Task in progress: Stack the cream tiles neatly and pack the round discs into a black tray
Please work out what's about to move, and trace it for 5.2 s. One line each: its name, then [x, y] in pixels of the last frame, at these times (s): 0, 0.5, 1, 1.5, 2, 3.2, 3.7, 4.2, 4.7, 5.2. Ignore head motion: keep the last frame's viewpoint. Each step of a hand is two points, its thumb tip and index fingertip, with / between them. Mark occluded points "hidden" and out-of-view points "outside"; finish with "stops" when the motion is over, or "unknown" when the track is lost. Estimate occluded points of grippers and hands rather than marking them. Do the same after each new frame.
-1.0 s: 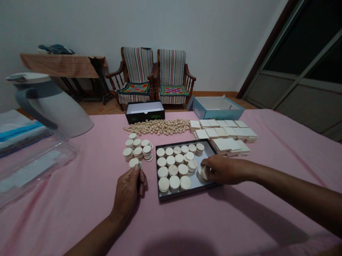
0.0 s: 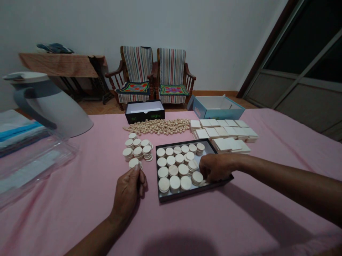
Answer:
left hand: [140, 167]/[143, 183] [141, 168]/[144, 183] [141, 167]/[144, 182] [141, 167]/[144, 182] [141, 167]/[144, 183] [158, 177]/[153, 194] stops
right hand: [212, 183]/[208, 183] [210, 186]/[211, 184] [213, 174]/[213, 177] [205, 177]/[210, 183] [205, 179]/[209, 182] [209, 179]/[212, 185] [207, 176]/[206, 183] [207, 181]/[202, 185] [208, 183]/[200, 186] [205, 170]/[201, 172]

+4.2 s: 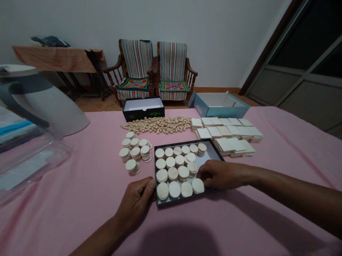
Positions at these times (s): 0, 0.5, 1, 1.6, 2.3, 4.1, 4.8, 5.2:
right hand: [209, 185]/[203, 189] [211, 188]/[202, 191] [208, 174]/[203, 176] [201, 177]/[195, 175] [206, 177]/[196, 177] unknown

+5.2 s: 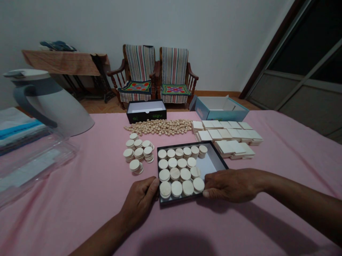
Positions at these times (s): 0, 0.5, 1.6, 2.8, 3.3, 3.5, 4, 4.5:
left hand: [159, 180]/[153, 198] [159, 180]/[153, 198] [159, 180]/[153, 198] [150, 177]/[151, 198] [152, 176]/[151, 202] [156, 179]/[149, 202] [151, 177]/[151, 203] [144, 174]/[148, 201]
right hand: [204, 198]/[213, 205] [203, 196]/[211, 205] [204, 175]/[206, 181] [201, 156]/[197, 161] [168, 138]/[168, 141] [167, 137]/[166, 139] [179, 152]/[175, 153] [153, 149]/[144, 144]

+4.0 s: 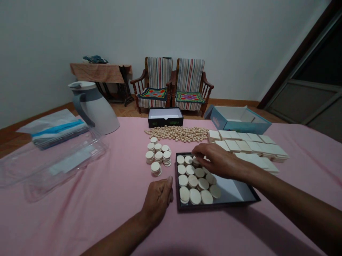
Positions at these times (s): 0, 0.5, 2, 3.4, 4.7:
stack of cream round discs: [166, 149] [165, 148] [212, 154] [216, 169] [216, 169]
left hand: [172, 179]/[170, 204] [166, 175]/[168, 201] [179, 185]/[170, 200] [184, 182]/[178, 198] [168, 175]/[170, 201]
right hand: [199, 158]/[194, 159] [172, 153]/[163, 147] [216, 162]/[214, 157] [235, 184]/[227, 187] [191, 158]/[186, 156]

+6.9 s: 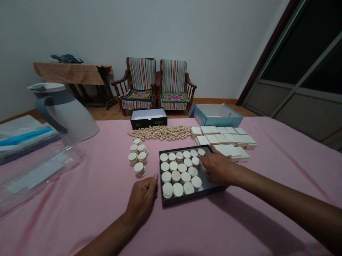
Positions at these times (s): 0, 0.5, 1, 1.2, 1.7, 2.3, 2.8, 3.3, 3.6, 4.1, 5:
stack of cream round discs: [204, 164] [205, 167] [206, 169] [207, 171] [207, 171] [205, 160] [205, 161] [203, 161] hidden hidden hidden
left hand: [158, 176]/[153, 197] [158, 177]/[152, 196] [159, 178]/[152, 196] [159, 177]/[152, 196] [165, 188]/[158, 201] [167, 190]/[158, 202] [167, 190]/[157, 202] [167, 190]/[157, 202] [140, 173]/[142, 195] [108, 163]/[120, 175] [111, 162]/[123, 175]
right hand: [209, 173]/[204, 166] [209, 173]/[205, 171] [209, 175]/[206, 172] [210, 170]/[209, 166] [201, 182]/[212, 191] [207, 174]/[206, 176] [218, 165]/[216, 171] [213, 163]/[212, 169] [194, 158]/[191, 161] [149, 154]/[144, 149] [144, 157]/[143, 153]

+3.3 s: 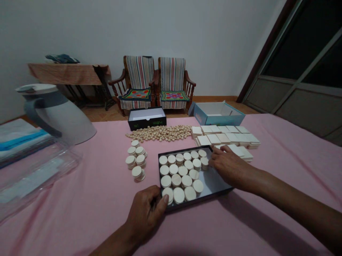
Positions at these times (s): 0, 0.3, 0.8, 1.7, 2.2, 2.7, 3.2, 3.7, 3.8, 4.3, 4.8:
stack of cream round discs: [140, 151] [140, 151] [140, 151] [140, 153] [168, 146] [176, 160] [177, 166] [174, 166] [177, 168] [195, 166] [210, 183]
left hand: [167, 196]/[157, 210] [138, 179]/[141, 202] [104, 169]/[117, 182] [107, 168]/[120, 181] [132, 170]/[135, 178] [170, 157]/[164, 154] [175, 161]/[168, 154] [173, 165]/[162, 146] [177, 169]/[163, 145] [179, 175]/[166, 151] [146, 187]/[133, 170]
right hand: [216, 166]/[215, 171] [195, 161]/[193, 164] [148, 156]/[143, 151] [143, 160]/[142, 156] [172, 154]/[171, 151] [181, 173]/[179, 167] [184, 178]/[175, 170] [184, 180]/[175, 163] [182, 179]/[176, 163] [197, 175]/[194, 162] [215, 191]/[210, 179]

